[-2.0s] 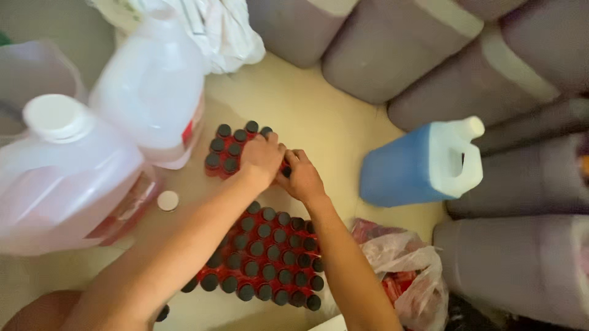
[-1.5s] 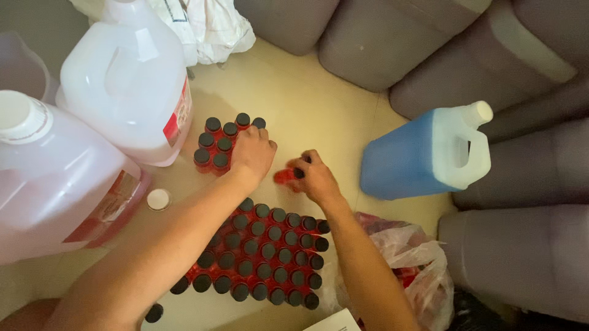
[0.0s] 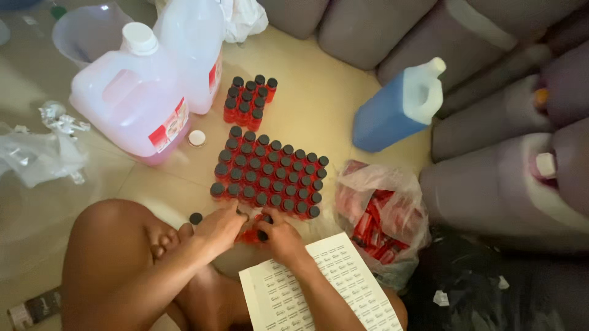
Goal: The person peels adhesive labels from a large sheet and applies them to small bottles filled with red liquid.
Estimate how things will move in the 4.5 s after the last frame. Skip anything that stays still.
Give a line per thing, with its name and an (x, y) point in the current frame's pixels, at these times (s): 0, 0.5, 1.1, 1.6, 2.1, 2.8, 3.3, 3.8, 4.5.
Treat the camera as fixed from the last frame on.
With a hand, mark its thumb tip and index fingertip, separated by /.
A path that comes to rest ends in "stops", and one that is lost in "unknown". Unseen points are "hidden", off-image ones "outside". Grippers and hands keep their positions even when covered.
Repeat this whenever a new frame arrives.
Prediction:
left hand: (226, 244)/(239, 226) (244, 240)/(246, 208) (214, 186)/(200, 175) (218, 177)/(213, 176) (219, 177)/(217, 179) (238, 201)/(241, 194) (263, 201)/(264, 196) (259, 194)/(262, 190) (238, 242)/(247, 203)
right hand: (258, 246)/(256, 229) (256, 242)/(255, 225) (263, 236)/(258, 215) (261, 232)/(260, 210) (260, 232)/(260, 211) (266, 239)/(261, 218) (257, 244)/(261, 216) (262, 248)/(262, 215) (262, 248)/(262, 213)

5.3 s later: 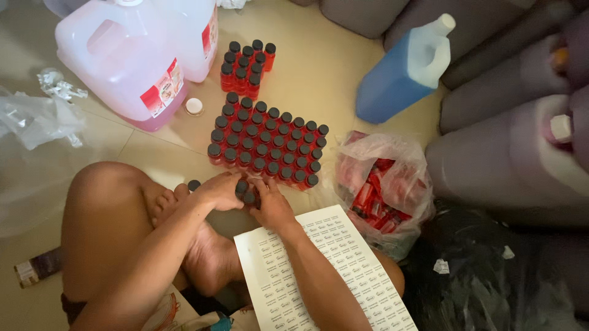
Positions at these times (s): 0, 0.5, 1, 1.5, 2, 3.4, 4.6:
small red bottle with black cap: hidden hidden (232, 200) (232, 200) (232, 200) hidden (244, 187)
small red bottle with black cap: (242, 188) (249, 178) (243, 182) (243, 182) (243, 182) (243, 182) hidden
large white label sheet: (317, 275) (317, 275) (317, 286) (318, 289) (320, 289) (314, 276) (314, 276)
small white adhesive label: hidden hidden hidden hidden hidden (290, 185) (266, 202)
left hand: (244, 207)/(240, 179) (243, 210)/(236, 174) (271, 243)/(269, 223) (266, 240)/(269, 226) (266, 240)/(269, 229) (217, 208)/(203, 201) (237, 175)/(246, 172)
right hand: (252, 209)/(251, 178) (257, 213)/(260, 172) (286, 200)/(280, 195) (277, 229)/(272, 220) (275, 226)/(273, 223) (293, 186)/(294, 185) (264, 201)/(269, 198)

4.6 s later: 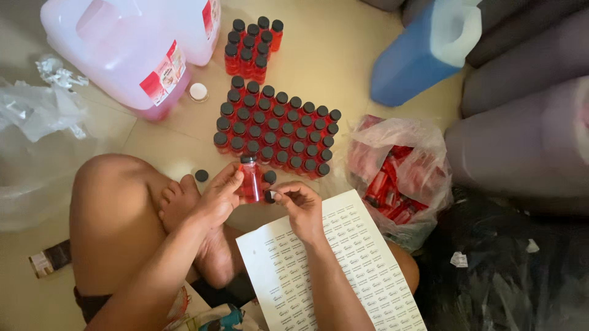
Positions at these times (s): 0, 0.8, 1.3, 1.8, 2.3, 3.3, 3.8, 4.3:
left hand: (243, 167)/(252, 164) (254, 178)/(256, 173) stops
right hand: (272, 194)/(277, 191) (265, 197)/(275, 180) (265, 197)/(279, 179) (265, 197)/(278, 181) (263, 195)/(269, 192) (265, 194)/(278, 174) (265, 194)/(278, 176) (263, 195)/(277, 179)

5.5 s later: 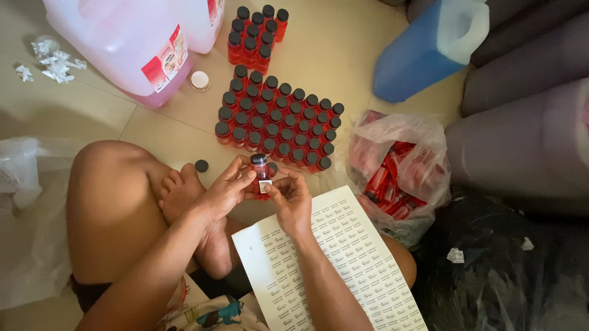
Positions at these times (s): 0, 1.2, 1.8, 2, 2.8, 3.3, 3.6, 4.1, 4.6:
small red bottle with black cap: (260, 177) (263, 176) (264, 180) (264, 179) (227, 153) (220, 157) stops
small white adhesive label: (265, 186) (267, 184) (262, 189) (262, 187) (238, 163) hidden hidden hidden hidden
left hand: (256, 170)/(256, 167) (260, 175)/(258, 165) (261, 179)/(264, 165) (260, 172)/(267, 166) (238, 168)/(228, 141) (216, 161)/(218, 150) (223, 161)/(222, 142) (271, 246)/(271, 227) (275, 222)/(272, 220)
right hand: (266, 188)/(281, 169) (256, 189)/(273, 174) (265, 187)/(277, 176) (271, 182)/(278, 176) (278, 181)/(284, 172) (276, 181)/(280, 174) (279, 180)/(280, 173) (300, 179)/(298, 174) (279, 238)/(281, 219)

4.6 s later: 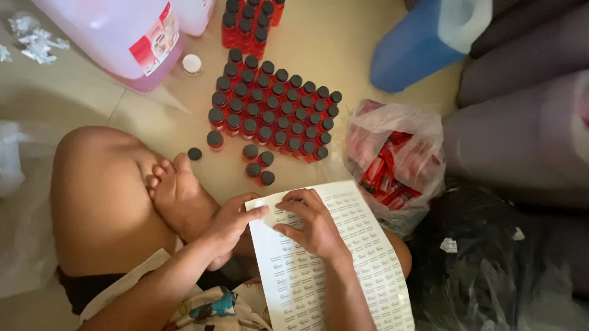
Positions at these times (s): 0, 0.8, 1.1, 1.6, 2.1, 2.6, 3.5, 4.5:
small red bottle with black cap: (250, 154) (250, 154) (250, 154) (250, 154) (251, 153) (246, 145) (243, 165) (263, 161)
large white label sheet: (327, 264) (328, 264) (327, 263) (321, 248) stops
small white adhesive label: hidden (282, 225) (282, 204) (280, 164) (295, 165) (291, 169) (266, 181) (269, 173)
left hand: (272, 210)/(269, 208) (274, 227)/(278, 221) (272, 230)/(279, 222) (246, 173)/(245, 160) (246, 160)/(249, 144) (236, 142)/(239, 131) (233, 149)/(253, 155) (262, 167)/(263, 144)
right hand: (276, 226)/(278, 208) (273, 219)/(285, 221) (287, 217)/(285, 221) (285, 170)/(282, 165) (299, 168)/(301, 164) (296, 171)/(297, 166) (268, 181)/(272, 175) (273, 174)/(276, 169)

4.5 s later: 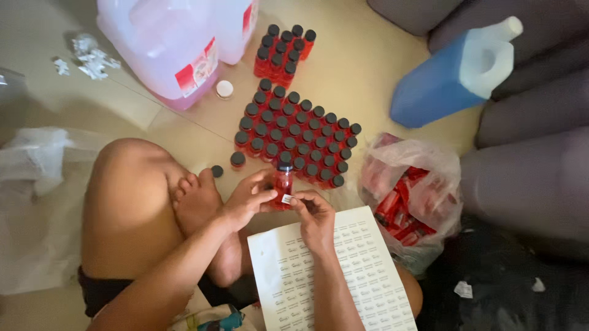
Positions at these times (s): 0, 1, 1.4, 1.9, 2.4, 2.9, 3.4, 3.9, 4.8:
right hand: (291, 199)/(294, 195) (288, 200)/(310, 177) (288, 199)/(311, 177) (289, 200)/(310, 178) (287, 200)/(307, 180) (286, 200)/(288, 198) (290, 198)/(295, 196) (288, 198)/(304, 182) (287, 197)/(302, 183)

